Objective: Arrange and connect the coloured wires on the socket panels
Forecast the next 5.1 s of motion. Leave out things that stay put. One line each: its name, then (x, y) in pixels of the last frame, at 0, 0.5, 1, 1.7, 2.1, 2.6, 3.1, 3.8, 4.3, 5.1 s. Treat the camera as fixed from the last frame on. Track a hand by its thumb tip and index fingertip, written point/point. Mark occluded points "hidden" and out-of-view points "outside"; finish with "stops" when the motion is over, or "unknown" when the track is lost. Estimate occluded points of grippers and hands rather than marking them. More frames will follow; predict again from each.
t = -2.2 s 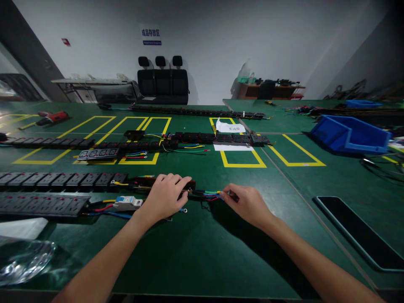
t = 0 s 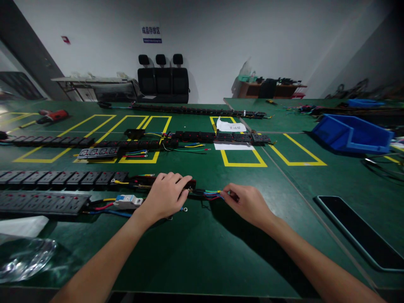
right hand: (223, 193)/(223, 197) (223, 193)/(223, 197) (223, 193)/(223, 197) (224, 194)/(223, 197) (223, 194)/(223, 197) (224, 194)/(224, 195) (223, 190)/(224, 193) (222, 192)/(224, 188) (224, 192)/(228, 197) (223, 193)/(228, 198)

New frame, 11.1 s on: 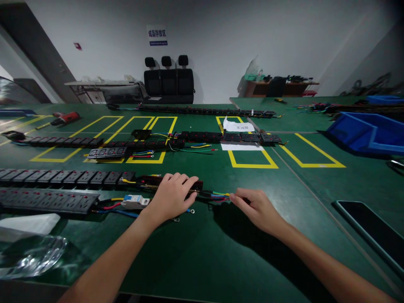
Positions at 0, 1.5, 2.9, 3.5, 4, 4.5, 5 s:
right hand: (230, 195)/(244, 210) (232, 192)/(240, 203) (231, 194)/(244, 209) (232, 187)/(237, 203) (231, 188)/(237, 201) (235, 192)/(237, 202) (233, 192)/(238, 204)

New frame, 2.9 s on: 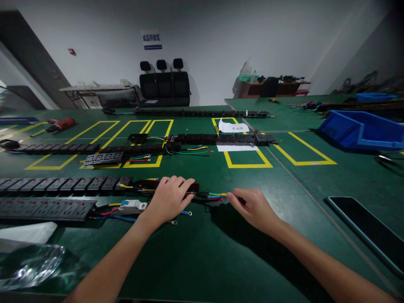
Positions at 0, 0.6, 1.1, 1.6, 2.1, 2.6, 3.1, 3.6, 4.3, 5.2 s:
right hand: (227, 195)/(240, 210) (228, 189)/(234, 204) (226, 189)/(233, 202) (231, 193)/(233, 203) (229, 193)/(235, 205) (228, 190)/(234, 207) stops

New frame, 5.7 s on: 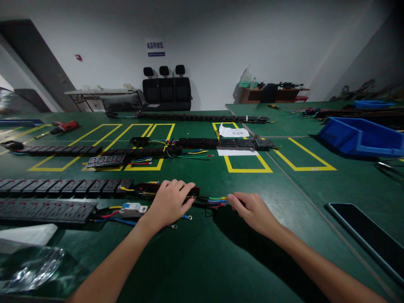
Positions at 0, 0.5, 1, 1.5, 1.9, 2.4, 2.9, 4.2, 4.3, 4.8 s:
right hand: (228, 196)/(236, 213) (228, 199)/(237, 213) (230, 196)/(236, 213) (234, 190)/(239, 206) (230, 194)/(231, 201) (230, 197)/(228, 193) (230, 195)/(228, 193) (231, 193)/(235, 204) (231, 195)/(236, 209) (231, 195)/(233, 209)

